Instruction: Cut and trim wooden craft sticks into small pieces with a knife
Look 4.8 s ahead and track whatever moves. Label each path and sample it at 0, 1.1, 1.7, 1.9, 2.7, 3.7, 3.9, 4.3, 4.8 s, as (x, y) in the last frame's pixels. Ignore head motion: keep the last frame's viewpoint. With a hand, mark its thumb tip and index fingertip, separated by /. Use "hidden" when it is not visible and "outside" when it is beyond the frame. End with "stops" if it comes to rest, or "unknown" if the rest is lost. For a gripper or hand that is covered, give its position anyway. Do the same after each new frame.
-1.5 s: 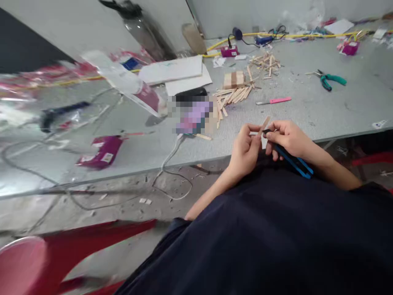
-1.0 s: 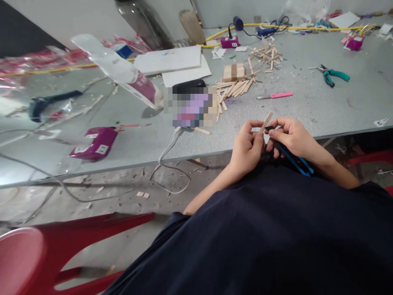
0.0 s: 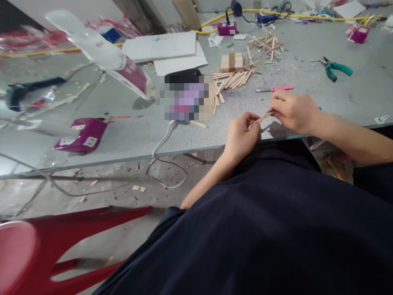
wooden craft stick: (263, 118) (265, 122) (265, 122) (265, 121) (266, 123) (261, 120) (260, 118) (258, 115) (255, 115)
blue-handled cutting tool: hidden (293, 118) (294, 118) (294, 118) (295, 117) (291, 116) (279, 109) (276, 106) (285, 113)
left hand: (256, 124)/(261, 124) (259, 126)/(264, 127) (260, 124)/(265, 128) (260, 124)/(264, 128) (262, 124)/(263, 128) (261, 121)/(262, 124) (261, 120)/(260, 117) (261, 124)/(259, 116) (258, 126)/(257, 106)

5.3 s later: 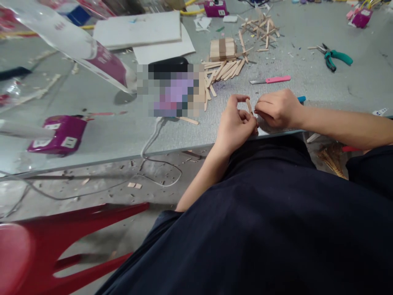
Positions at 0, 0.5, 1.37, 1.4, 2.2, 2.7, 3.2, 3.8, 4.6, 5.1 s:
wooden craft stick: (250, 109) (251, 111) (252, 112) (252, 112) (255, 113) (254, 110) (259, 95) (258, 105) stops
blue-handled cutting tool: (282, 107) (282, 107) (281, 107) (281, 107) (271, 106) (275, 84) (298, 61) (280, 92) stops
left hand: (252, 121)/(251, 100) (253, 122)/(253, 104) (253, 125)/(255, 107) (254, 125)/(255, 107) (261, 124)/(259, 105) (258, 122)/(255, 100) (263, 94)/(264, 88) (263, 99)/(253, 100) (257, 100)/(254, 96) (260, 101)/(258, 101)
right hand: (255, 111)/(257, 116) (259, 116)/(256, 117) (257, 115)/(258, 119) (256, 115)/(258, 119) (257, 116)/(256, 121) (255, 84)/(259, 91) (288, 50)/(271, 58) (261, 106)/(266, 101) (257, 106)/(270, 102) (259, 106)/(267, 101)

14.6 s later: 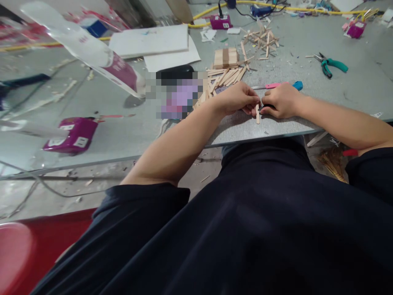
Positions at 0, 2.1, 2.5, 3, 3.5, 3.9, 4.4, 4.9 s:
wooden craft stick: (257, 113) (259, 111) (260, 110) (255, 112) (256, 106) (260, 104) stops
blue-handled cutting tool: (281, 97) hidden (274, 103) (273, 100) (273, 100) (276, 98) (279, 93) (284, 97)
left hand: (262, 104)/(259, 106) (261, 101)/(259, 101) (262, 96)/(260, 101) (258, 112)/(265, 100) (261, 106)/(265, 99) (258, 116)/(268, 100) (260, 107)/(256, 107) (260, 110)/(255, 109)

